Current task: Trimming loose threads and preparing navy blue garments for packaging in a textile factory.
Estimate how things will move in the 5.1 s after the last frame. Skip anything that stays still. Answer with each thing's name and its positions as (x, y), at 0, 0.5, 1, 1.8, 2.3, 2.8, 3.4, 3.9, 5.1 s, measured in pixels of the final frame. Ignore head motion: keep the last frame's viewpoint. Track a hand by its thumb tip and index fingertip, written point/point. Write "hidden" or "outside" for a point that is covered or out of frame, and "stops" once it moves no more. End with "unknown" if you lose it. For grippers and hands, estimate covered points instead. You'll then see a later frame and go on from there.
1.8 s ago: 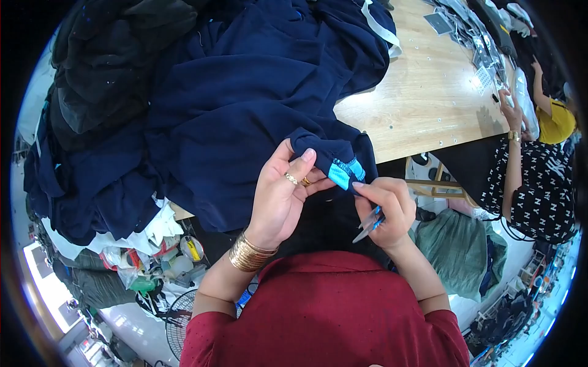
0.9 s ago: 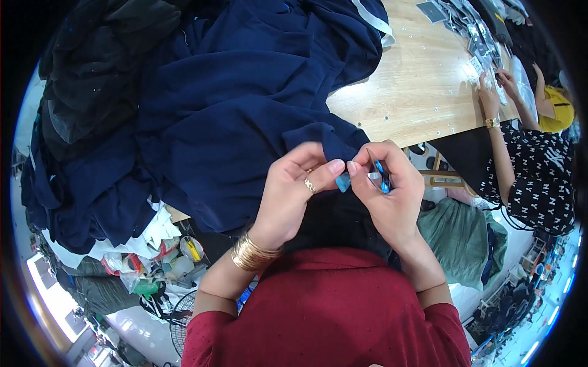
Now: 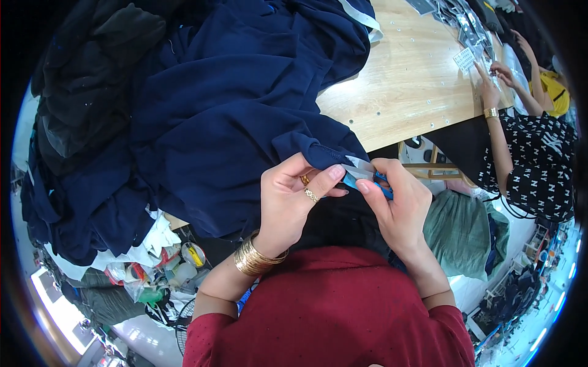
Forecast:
navy garment with light blue trim: (243, 142) (247, 140) (249, 141) (247, 144) (252, 146) (238, 156) (235, 152) (239, 157) (222, 145)
blue-handled thread snips: (372, 176) (370, 175) (368, 171) (392, 151) (363, 163) (356, 122) (337, 143) (365, 136) (359, 149)
left hand: (337, 169)/(342, 158) (338, 170)/(342, 159) (335, 170)/(338, 159) (295, 156)/(307, 147) (230, 155)/(244, 132) (166, 181)/(179, 154) (152, 189)/(157, 165) (154, 177)/(157, 144) (265, 159)/(288, 154)
right hand: (353, 182)/(372, 169) (355, 179)/(373, 169) (359, 173)/(367, 170) (360, 156)/(354, 150) (353, 156)/(350, 151) (338, 141)/(336, 135) (317, 155)/(312, 148) (360, 129)/(360, 139) (351, 137)/(348, 152)

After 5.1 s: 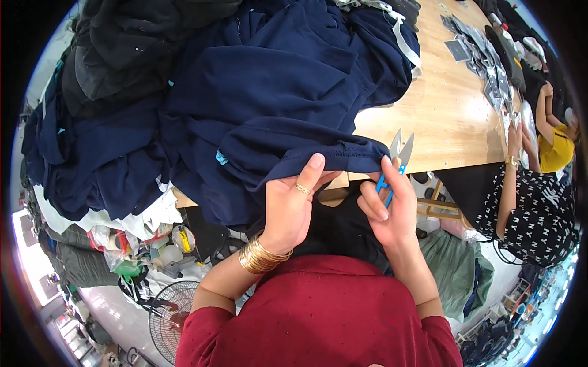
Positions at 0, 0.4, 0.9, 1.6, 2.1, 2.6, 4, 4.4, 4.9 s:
navy garment with light blue trim: (271, 133) (276, 131) (278, 132) (280, 133) (282, 132) (280, 132) (258, 147) (288, 149) (304, 136)
blue-handled thread snips: (393, 168) (412, 188) (415, 154) (384, 182) (383, 181) (386, 190) (379, 146) (495, 131) (377, 81)
left hand: (314, 157)/(334, 157) (325, 172)/(336, 165) (332, 175)/(342, 168) (332, 177)/(344, 170) (331, 176)/(345, 172) (325, 172)/(340, 173) (292, 183)/(290, 182) (310, 214)/(312, 201) (292, 112)/(298, 102)
right hand: (388, 156)/(383, 169) (379, 171)/(388, 158) (388, 150)/(381, 153) (369, 191)/(386, 173) (370, 187)/(385, 175) (368, 176)/(367, 164) (357, 150)/(358, 157) (486, 119)/(486, 134) (370, 85)/(379, 74)

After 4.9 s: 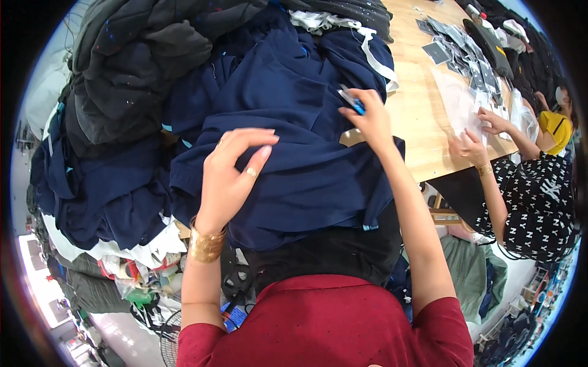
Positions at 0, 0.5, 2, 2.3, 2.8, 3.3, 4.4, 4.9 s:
navy garment with light blue trim: (289, 165) (295, 165) (266, 179) (265, 171) (263, 168) stops
blue-handled thread snips: (354, 103) (377, 109) (358, 170) (383, 191) (380, 202) (379, 199) (357, 207) (357, 207)
left hand: (265, 150)/(270, 140) (318, 130)/(317, 116) (291, 204)/(279, 191) (256, 191)/(265, 179) (249, 189)/(262, 175) (277, 187)/(300, 183) (304, 191)/(323, 198) (304, 193)/(323, 201)
right hand: (347, 108)/(355, 96) (355, 122)/(348, 105) (342, 174)/(347, 178) (379, 176)/(381, 174) (379, 192)/(376, 188) (367, 202)/(369, 202) (346, 211)/(358, 197) (347, 211)/(358, 198)

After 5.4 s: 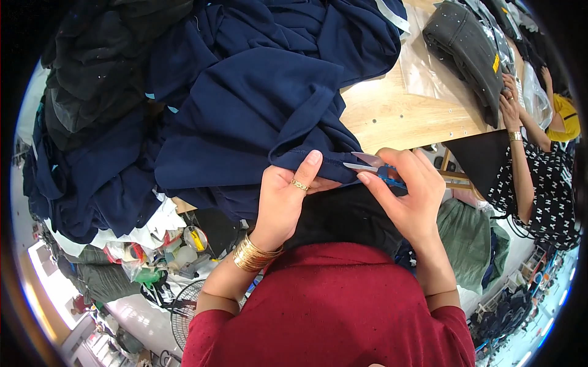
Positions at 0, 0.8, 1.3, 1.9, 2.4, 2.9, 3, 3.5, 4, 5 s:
blue-handled thread snips: (379, 170) (374, 174) (374, 193) (380, 174) (389, 165) (379, 172) (375, 173) (370, 177) (401, 158) (380, 177)
left hand: (314, 152)/(336, 163) (314, 152)/(336, 164) (318, 152)/(336, 178) (314, 150)/(334, 177) (328, 158)/(338, 175) (324, 154)/(334, 166) (326, 155)/(336, 167) (330, 154)/(331, 176) (322, 150)/(330, 179) (327, 161)/(334, 152)
right hand: (366, 174)/(380, 158) (363, 178)/(376, 163) (366, 177)/(355, 163) (356, 189)/(373, 157) (359, 163)/(360, 159) (364, 184)/(375, 160) (363, 185)/(375, 164) (359, 187)/(374, 166) (370, 174)/(385, 143) (348, 177)/(358, 164)

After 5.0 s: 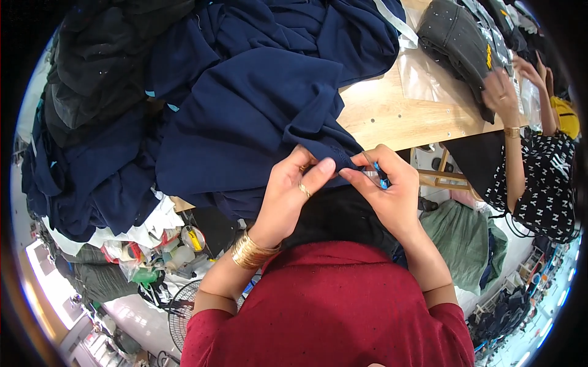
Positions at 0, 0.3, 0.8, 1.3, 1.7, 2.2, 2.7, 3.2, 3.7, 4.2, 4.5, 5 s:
navy garment with light blue trim: (257, 128) (258, 128) (257, 130) (258, 129) (258, 128) (258, 128) (258, 129) (260, 124) (276, 128) (267, 152) (264, 141) (242, 152)
blue-handled thread snips: (378, 175) (385, 185) (380, 178) (375, 176) (374, 173) (371, 174) (375, 173) (410, 113) (225, 81) (301, 68) (360, 74) (373, 88)
left hand: (325, 159)/(332, 150) (336, 169)/(337, 163) (337, 174)/(338, 165) (337, 174)/(338, 165) (336, 173)/(337, 165) (339, 174)/(340, 164) (339, 176)/(340, 164) (296, 157)/(296, 145) (246, 98)/(235, 71) (175, 123)/(180, 109) (195, 124)/(211, 125) (199, 143)/(212, 152)
right hand: (346, 175)/(356, 162) (356, 184)/(363, 167) (361, 187)/(378, 168) (359, 186)/(376, 170) (356, 183)/(373, 166) (353, 181)/(372, 165) (357, 178)/(373, 167) (386, 111)/(391, 87) (238, 97)/(245, 82) (293, 95)/(290, 84) (336, 85)/(340, 89) (347, 88)/(352, 100)

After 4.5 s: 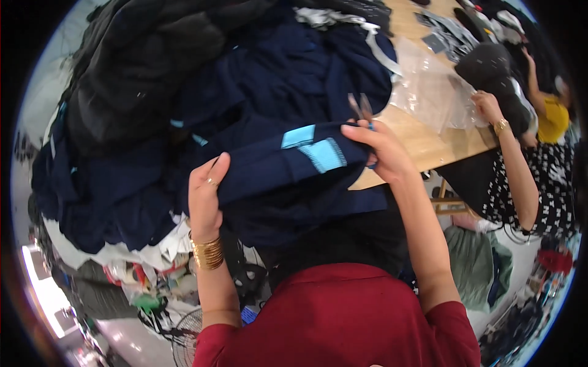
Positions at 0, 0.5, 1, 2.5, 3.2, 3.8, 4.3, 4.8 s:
navy garment with light blue trim: (285, 174) (267, 182) (255, 182) (273, 177) (260, 178) (294, 189) (317, 203) (322, 107)
blue-handled thread snips: (364, 117) (375, 128) (357, 143) (364, 187) (390, 166) (420, 139) (508, 82) hidden
left hand: (224, 156)/(237, 159) (228, 173)/(238, 182) (316, 188)/(311, 186) (335, 179)/(342, 176) (314, 186)/(313, 175) (215, 199)/(203, 184) (207, 148)/(183, 87) (160, 107)/(163, 69)
right hand: (345, 126)/(347, 130) (354, 129)/(358, 139) (332, 164)/(338, 161) (353, 189)/(368, 179) (374, 166)/(376, 160) (419, 124)/(414, 132) (497, 76)/(496, 60) (474, 123)/(478, 102)

